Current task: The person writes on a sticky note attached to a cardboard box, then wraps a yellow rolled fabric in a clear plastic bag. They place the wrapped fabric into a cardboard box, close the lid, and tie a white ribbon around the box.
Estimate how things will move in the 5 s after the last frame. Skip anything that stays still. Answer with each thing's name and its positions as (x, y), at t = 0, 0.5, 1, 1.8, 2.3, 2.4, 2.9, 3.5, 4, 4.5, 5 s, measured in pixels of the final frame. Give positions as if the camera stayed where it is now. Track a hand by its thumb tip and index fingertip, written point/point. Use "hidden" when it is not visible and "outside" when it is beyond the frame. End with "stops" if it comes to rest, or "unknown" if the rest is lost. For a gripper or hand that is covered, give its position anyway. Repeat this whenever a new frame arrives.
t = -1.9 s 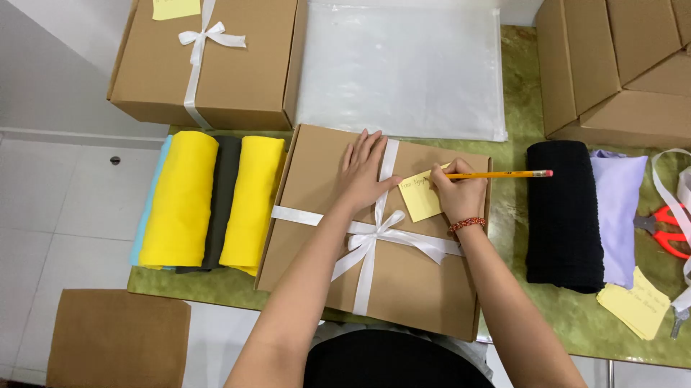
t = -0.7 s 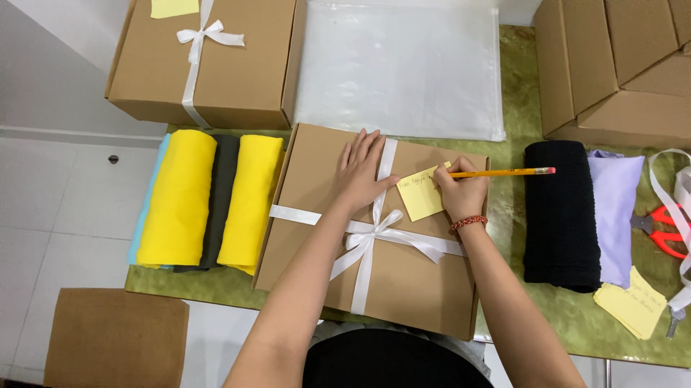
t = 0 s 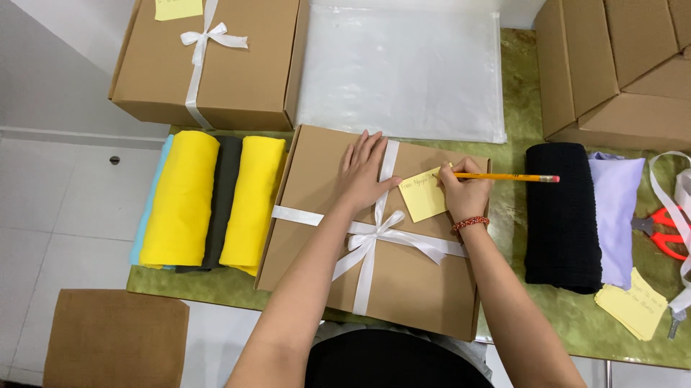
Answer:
yellow pencil with eraser: (503, 177) (508, 176) (512, 175) (515, 174) (513, 180) (516, 178) (518, 177) (513, 182) (498, 179) (476, 178) (484, 182)
right hand: (445, 164)/(447, 175) (448, 162)/(452, 172) (452, 164)/(455, 175) (456, 162)/(457, 172) (458, 165)/(459, 174) (460, 167)/(460, 175) (462, 165)/(464, 173) (460, 164)/(461, 173) (424, 165)/(432, 171) (419, 178)/(423, 190) (416, 174)/(426, 174)

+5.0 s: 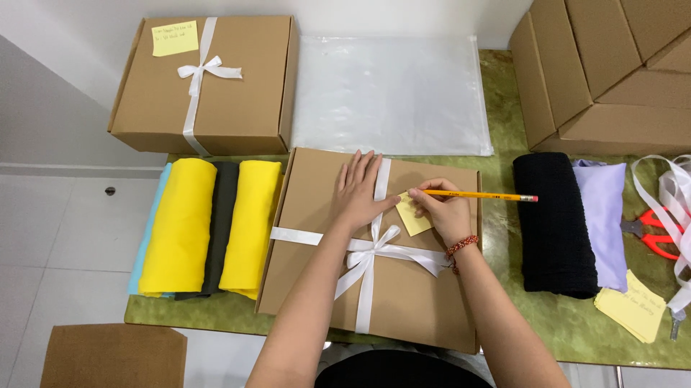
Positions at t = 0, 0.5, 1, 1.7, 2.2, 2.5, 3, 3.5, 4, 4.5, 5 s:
yellow pencil with eraser: (475, 194) (464, 185) (457, 185) (466, 186) (488, 186) (495, 196) (494, 197) (492, 198) (492, 198) (492, 197) (489, 192)
right hand: (409, 190)/(419, 189) (410, 195)/(418, 204) (411, 199)/(418, 207) (415, 195)/(419, 207) (427, 187)/(435, 197) (434, 190)/(438, 203) stops

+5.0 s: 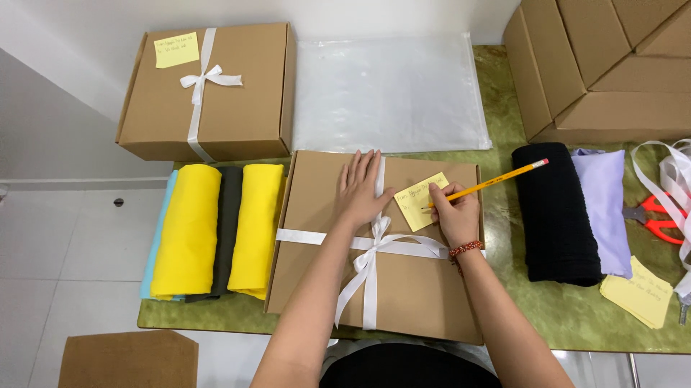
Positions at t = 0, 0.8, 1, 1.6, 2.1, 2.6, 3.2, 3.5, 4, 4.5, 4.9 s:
yellow pencil with eraser: (488, 183) (486, 182) (482, 174) (481, 180) (483, 182) (483, 183) (484, 184) (488, 190) (470, 177) (466, 179) (469, 183)
left hand: (394, 191)/(378, 152) (393, 191)/(378, 153) (394, 193)/(379, 153) (397, 192)/(378, 156) (402, 194)/(381, 155) (402, 192)/(391, 160) stops
right hand: (431, 185)/(435, 199) (429, 185)/(433, 201) (430, 185)/(434, 200) (425, 187)/(433, 200) (425, 184)/(429, 197) (425, 184)/(431, 189) (427, 185)/(429, 194) (428, 183)/(429, 188) (418, 185)/(427, 195) (417, 192)/(425, 199) (422, 190)/(427, 199)

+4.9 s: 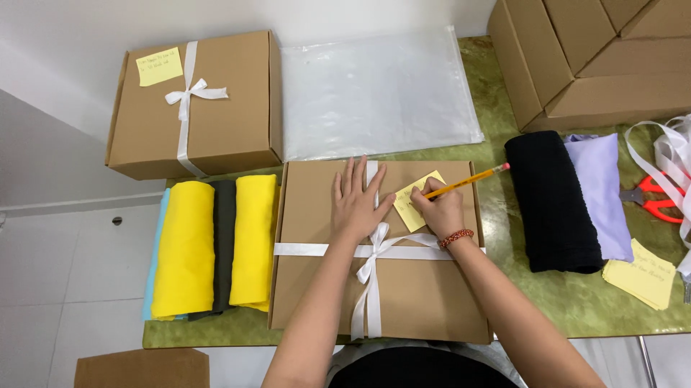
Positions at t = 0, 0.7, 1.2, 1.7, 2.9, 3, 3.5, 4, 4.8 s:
yellow pencil with eraser: (463, 181) (462, 175) (464, 177) (463, 175) (464, 174) (470, 171) (482, 177) (482, 182) (491, 180)
right hand: (416, 191)/(422, 200) (415, 193)/(421, 201) (419, 191)/(426, 200) (421, 190)/(426, 198) (426, 188)/(431, 196) (424, 188)/(430, 198) (425, 181)/(430, 195) (428, 185)/(434, 198) (431, 181)/(437, 193)

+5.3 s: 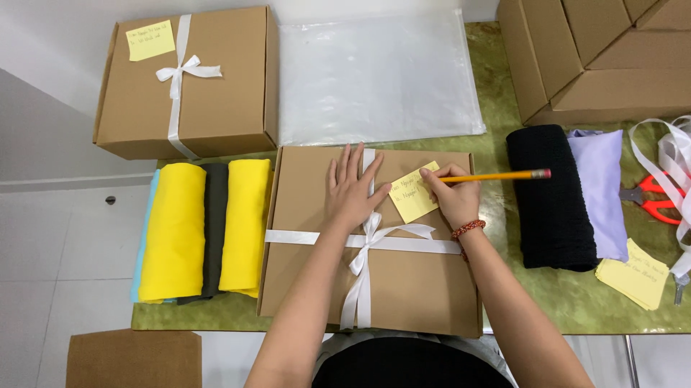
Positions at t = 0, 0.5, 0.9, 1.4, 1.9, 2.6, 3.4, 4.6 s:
yellow pencil with eraser: (489, 177) (481, 168) (481, 171) (486, 174) (484, 177) (488, 173) (492, 174) (518, 183)
right hand: (422, 169)/(431, 178) (425, 172)/(430, 188) (429, 172)/(433, 186) (433, 171)/(435, 185) (434, 172)/(436, 185) (437, 170)/(439, 182) (443, 169)/(443, 180) (457, 166)/(455, 183)

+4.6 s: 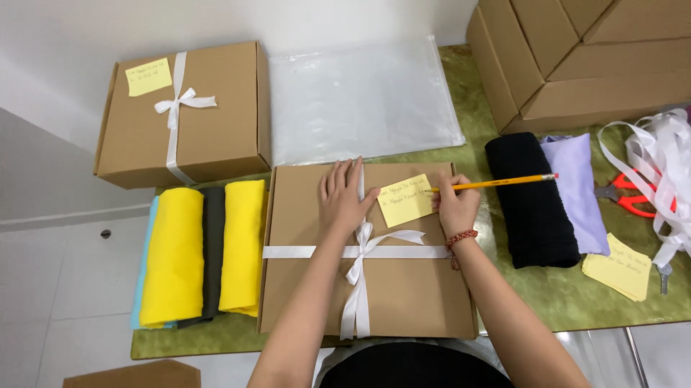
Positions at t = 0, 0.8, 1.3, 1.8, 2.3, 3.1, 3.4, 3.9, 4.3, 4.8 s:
yellow pencil with eraser: (496, 183) (607, 216) (622, 224) (622, 224) (622, 224) (622, 224) (622, 224) (622, 224) (622, 224) hidden
handwritten yellow sticky note: (406, 200) (414, 194) (415, 197) (413, 189) (423, 180) (450, 192) (487, 198) (520, 197) (429, 180) (318, 207)
yellow sticky note pad: (407, 203) (417, 198) (420, 200) (419, 195) (432, 189) (443, 167) (545, 169) (618, 175) (629, 179) hidden
left hand: (378, 190)/(360, 159) (424, 220)/(418, 205) (413, 204)/(413, 203) (415, 204)/(414, 201) (428, 200)/(430, 198) (449, 208)/(451, 208) (480, 212)/(486, 212) (510, 215)/(526, 212) (426, 200)/(438, 196) (292, 218)/(295, 206)
right hand: (441, 174)/(441, 190) (604, 234)/(616, 222) (457, 200)/(453, 187) (429, 193)/(431, 190) (448, 184)/(444, 183) (468, 176)/(459, 180) (566, 179)/(564, 184) (606, 190)/(622, 197) (459, 176)/(460, 181) (338, 190)/(341, 188)

